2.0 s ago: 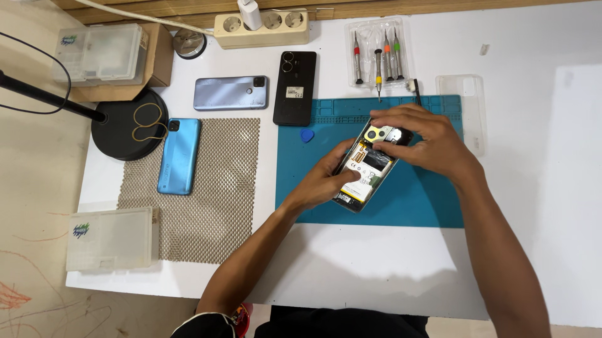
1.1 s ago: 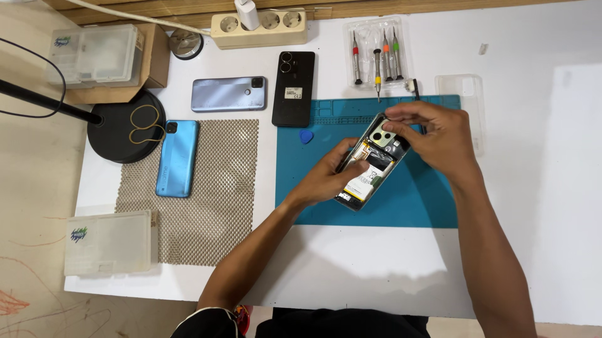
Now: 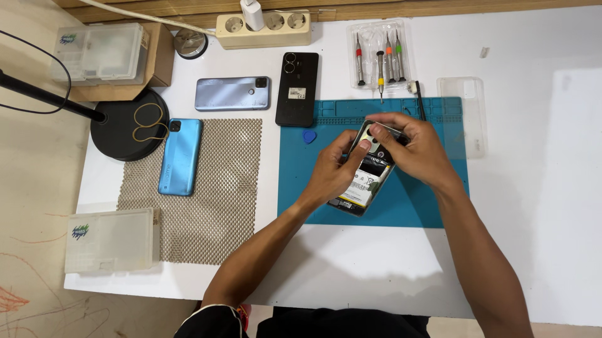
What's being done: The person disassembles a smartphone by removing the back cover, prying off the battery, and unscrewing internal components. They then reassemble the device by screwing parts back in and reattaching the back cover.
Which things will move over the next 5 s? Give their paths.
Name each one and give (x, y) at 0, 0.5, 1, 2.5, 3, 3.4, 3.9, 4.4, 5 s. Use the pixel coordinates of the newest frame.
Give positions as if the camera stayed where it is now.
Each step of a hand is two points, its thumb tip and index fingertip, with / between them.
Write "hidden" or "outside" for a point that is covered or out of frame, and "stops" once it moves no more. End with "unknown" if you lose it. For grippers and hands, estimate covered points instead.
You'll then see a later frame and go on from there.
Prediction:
smartphone with exposed battery: (368, 169) (366, 169) (370, 151) (393, 128) (392, 126) (398, 126) (397, 129) (400, 126) (404, 132)
pale green camera cover: (371, 139) (363, 134) (358, 116) (379, 95) (374, 96) (383, 98) (384, 96) (386, 94) (396, 98)
clear phone case: (463, 117) (463, 117) (458, 118) (400, 118) (437, 121) (399, 117) (398, 125) (400, 122) (405, 129)
left hand: (368, 143)/(372, 145) (359, 140)/(368, 142) (353, 119)/(364, 121) (371, 99)/(387, 93) (365, 98)/(382, 98) (378, 106)/(390, 97) (378, 103)/(391, 93) (396, 113)/(395, 91) (402, 115)/(406, 102)
right hand: (374, 131)/(369, 123) (389, 115)/(393, 107) (433, 132)/(483, 107) (380, 149)/(410, 116) (437, 135)/(444, 117) (379, 154)/(385, 128) (414, 135)/(412, 132) (423, 132)/(412, 133) (427, 131)/(418, 136)

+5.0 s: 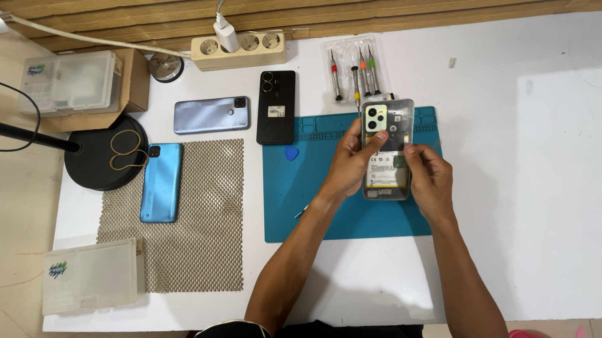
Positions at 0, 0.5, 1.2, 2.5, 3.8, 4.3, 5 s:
smartphone with exposed battery: (387, 150) (395, 175) (391, 165) (358, 127) (311, 104) stops
pale green camera cover: (376, 117) (399, 142) (387, 128) (346, 94) (300, 79) stops
clear phone case: (388, 150) (395, 175) (391, 165) (358, 127) (311, 104) stops
left hand: (384, 134)/(386, 121) (399, 158)/(405, 144) (387, 140)/(394, 140) (345, 143)/(345, 130) (290, 148)/(261, 113) (294, 148)/(260, 112) (322, 129)/(296, 103)
right hand: (409, 148)/(400, 153) (423, 142)/(418, 144) (420, 142)/(404, 146) (367, 147)/(356, 143) (311, 115)/(322, 104) (309, 116)/(322, 104) (350, 102)/(360, 94)

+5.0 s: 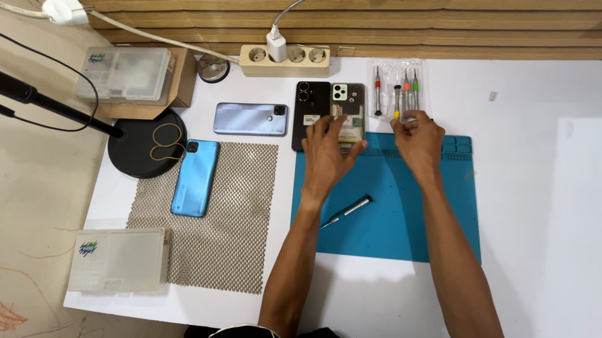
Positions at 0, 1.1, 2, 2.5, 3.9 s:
yellow-banded screwdriver: (397, 106) (386, 141) (403, 91) (396, 95) (396, 85)
blue-banded screwdriver: (346, 211) (346, 211) (346, 211) (346, 211) (276, 188)
bright blue smartphone: (195, 178) (195, 178) (195, 178) (195, 178) (184, 187)
left hand: (366, 145)/(344, 116) (384, 153)/(384, 147) (380, 147)/(371, 133) (371, 142)/(363, 131) (210, 204)/(185, 191)
right hand: (395, 122)/(405, 115) (408, 124)/(406, 116) (395, 92)/(404, 86) (397, 92)/(398, 90) (275, 198)/(275, 190)

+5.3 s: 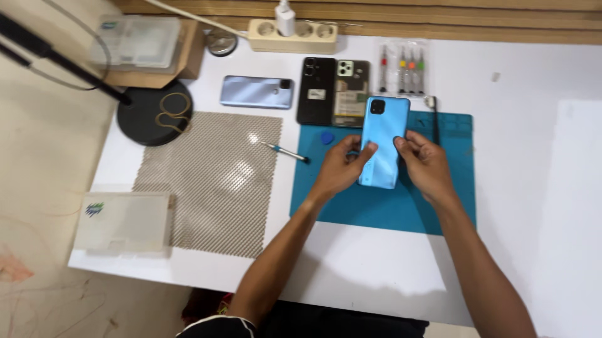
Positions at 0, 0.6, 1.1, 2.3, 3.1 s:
bright blue smartphone: (383, 143) (397, 129) (402, 137) (409, 144) (413, 151)
left hand: (371, 142)/(369, 143) (385, 123)/(382, 124) (387, 131)/(387, 131) (395, 147)/(397, 135) (397, 153)/(401, 146)
right hand: (398, 142)/(394, 135) (403, 147)/(417, 125) (407, 158)/(423, 134) (414, 160)/(429, 136) (391, 177)/(425, 133)

